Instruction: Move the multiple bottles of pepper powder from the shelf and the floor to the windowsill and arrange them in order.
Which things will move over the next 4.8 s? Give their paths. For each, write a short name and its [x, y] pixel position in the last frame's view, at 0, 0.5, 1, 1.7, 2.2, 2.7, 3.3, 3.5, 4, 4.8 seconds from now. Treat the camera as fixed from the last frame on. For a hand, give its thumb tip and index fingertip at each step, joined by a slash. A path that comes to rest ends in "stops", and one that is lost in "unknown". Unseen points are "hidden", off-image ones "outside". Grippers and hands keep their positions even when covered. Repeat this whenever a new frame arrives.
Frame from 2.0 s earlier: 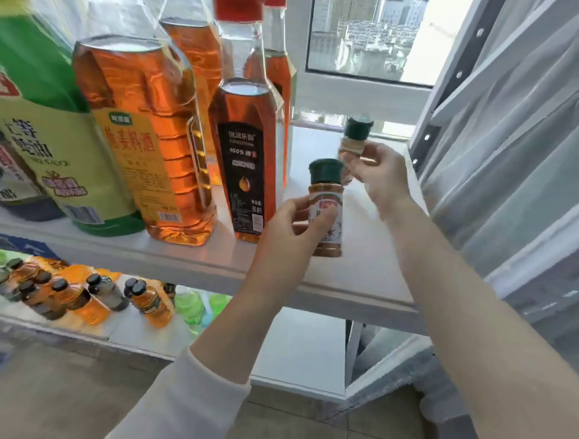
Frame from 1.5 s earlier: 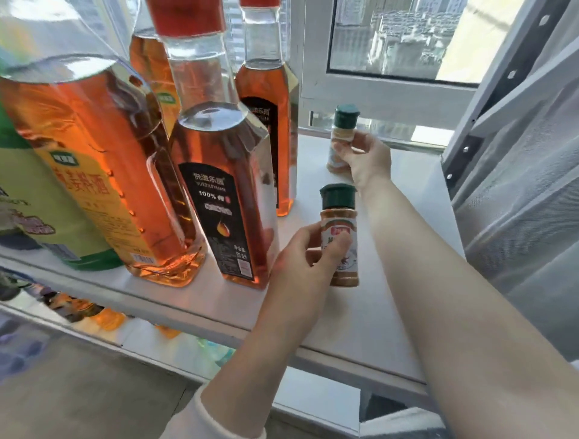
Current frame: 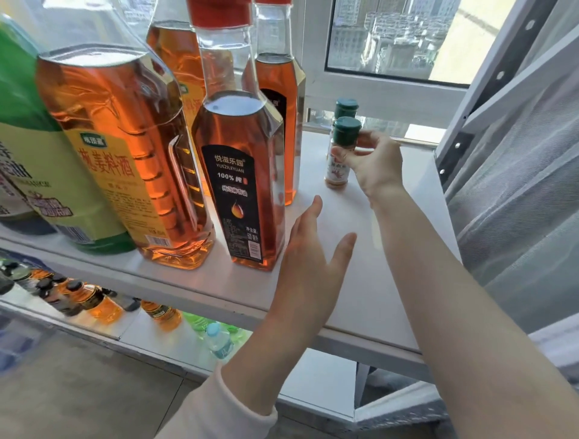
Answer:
left hand: [351, 231]/[320, 189] [353, 242]/[329, 200] outside/[231, 410] unknown
right hand: [329, 149]/[346, 135] [349, 155]/[392, 137] outside unknown

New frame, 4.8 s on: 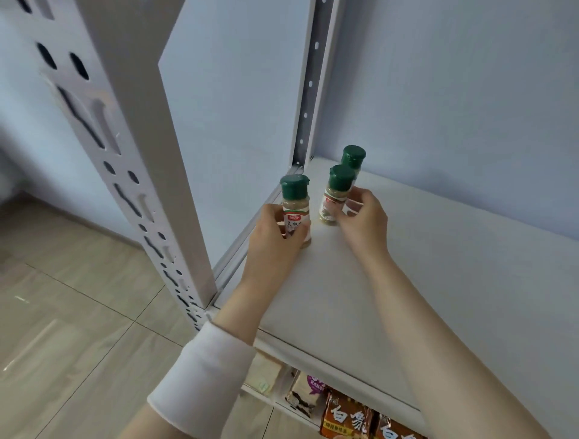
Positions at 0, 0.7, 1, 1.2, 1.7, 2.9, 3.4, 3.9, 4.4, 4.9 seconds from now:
spice bottle with dark green cap: [336, 195] [357, 238] [357, 342] outside outside outside outside outside outside outside
spice bottle with dark green cap: [296, 211] [305, 243] [281, 333] [248, 429] outside outside outside outside outside outside
left hand: [305, 219]/[288, 209] [316, 249]/[301, 241] [294, 351]/[280, 331] outside/[242, 426] outside outside outside outside outside outside
right hand: [326, 201]/[345, 189] [343, 241]/[344, 236] [344, 355]/[343, 330] outside/[318, 432] outside outside outside outside outside outside

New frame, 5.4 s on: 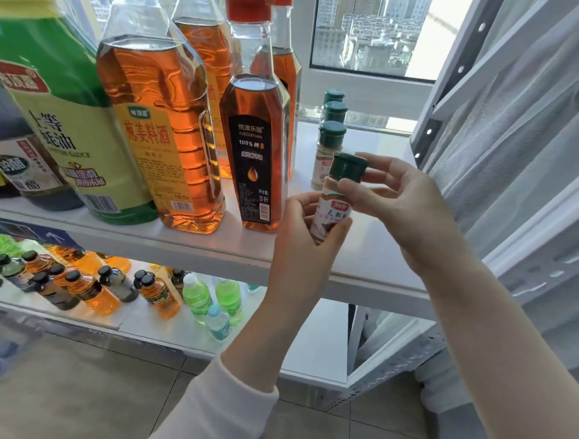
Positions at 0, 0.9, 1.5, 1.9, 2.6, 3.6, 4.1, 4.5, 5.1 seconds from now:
spice bottle with dark green cap: [337, 198] [326, 182] [325, 188] stops
left hand: [352, 217]/[329, 196] [309, 239]/[290, 209] [217, 398]/[225, 342] outside unknown
right hand: [339, 184]/[350, 157] [312, 178]/[348, 139] [274, 413]/[325, 383] outside unknown

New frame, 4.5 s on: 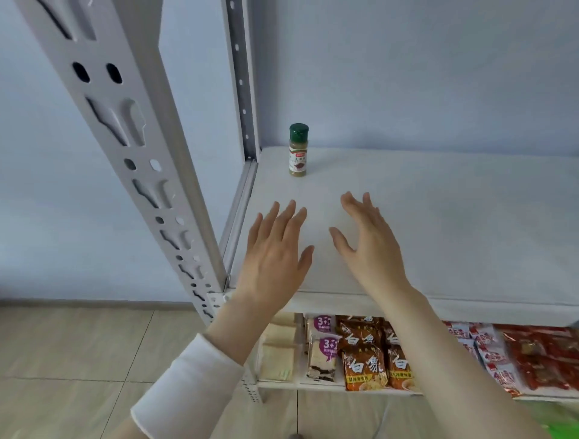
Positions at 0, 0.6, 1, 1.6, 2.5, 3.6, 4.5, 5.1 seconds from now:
spice bottle with dark green cap: [298, 150] [299, 151] [298, 152] [322, 199] outside outside outside outside
left hand: [307, 245]/[299, 209] [284, 190]/[265, 164] [281, 190]/[261, 167] [316, 252]/[289, 217] outside outside outside outside
right hand: [331, 227]/[341, 193] [292, 163]/[310, 143] [290, 160]/[299, 152] [308, 215]/[314, 199] outside outside outside outside

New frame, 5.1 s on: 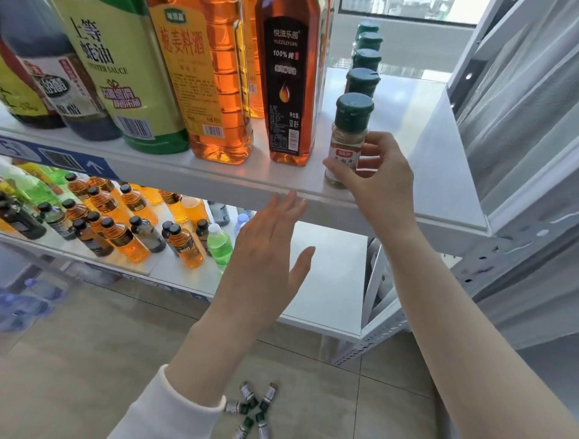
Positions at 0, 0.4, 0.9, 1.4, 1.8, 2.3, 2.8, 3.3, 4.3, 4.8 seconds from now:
white pepper bottle with bright green cap: [262, 425] [262, 425] [262, 425] [262, 425] [261, 428] [262, 427] [261, 430] outside [444, 122] [426, 64]
white pepper bottle with bright green cap: [243, 429] [243, 429] [243, 429] [243, 429] [243, 432] [244, 433] [238, 420] [224, 416] [378, 189] [438, 99]
left hand: [308, 248]/[301, 202] [289, 273]/[288, 225] outside/[202, 408] outside/[229, 436] [241, 436]/[234, 419] [245, 438]/[241, 424] [235, 426]/[239, 423] [221, 433]/[229, 413] [375, 198]/[384, 178] [447, 98]/[444, 96]
right hand: [322, 157]/[353, 137] [350, 201]/[387, 174] outside outside [259, 429]/[271, 425] [259, 429]/[267, 426] [261, 431]/[258, 432] outside [429, 133]/[443, 122] [425, 69]/[430, 64]

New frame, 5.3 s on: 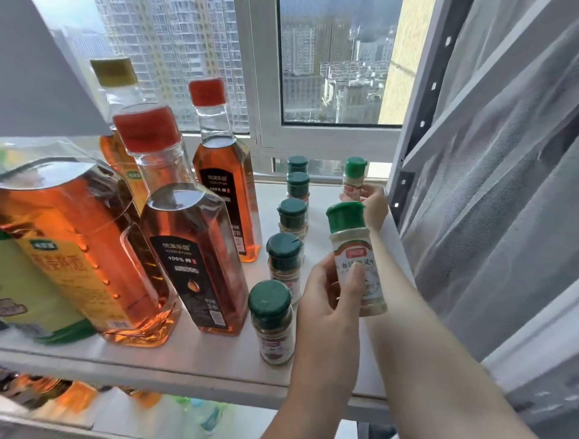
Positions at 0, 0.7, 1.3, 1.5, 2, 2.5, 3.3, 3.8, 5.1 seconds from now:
white pepper bottle with bright green cap: [356, 259] [350, 260] [361, 209] [357, 206] [353, 203] hidden hidden hidden hidden
left hand: [365, 271]/[367, 246] [359, 266]/[350, 245] [358, 292]/[338, 249] [361, 287]/[339, 245] [370, 302]/[349, 255] outside outside outside outside
right hand: [345, 194]/[357, 187] [355, 244]/[362, 228] [351, 204]/[369, 194] [348, 202]/[364, 193] [352, 197]/[387, 187] outside outside outside outside

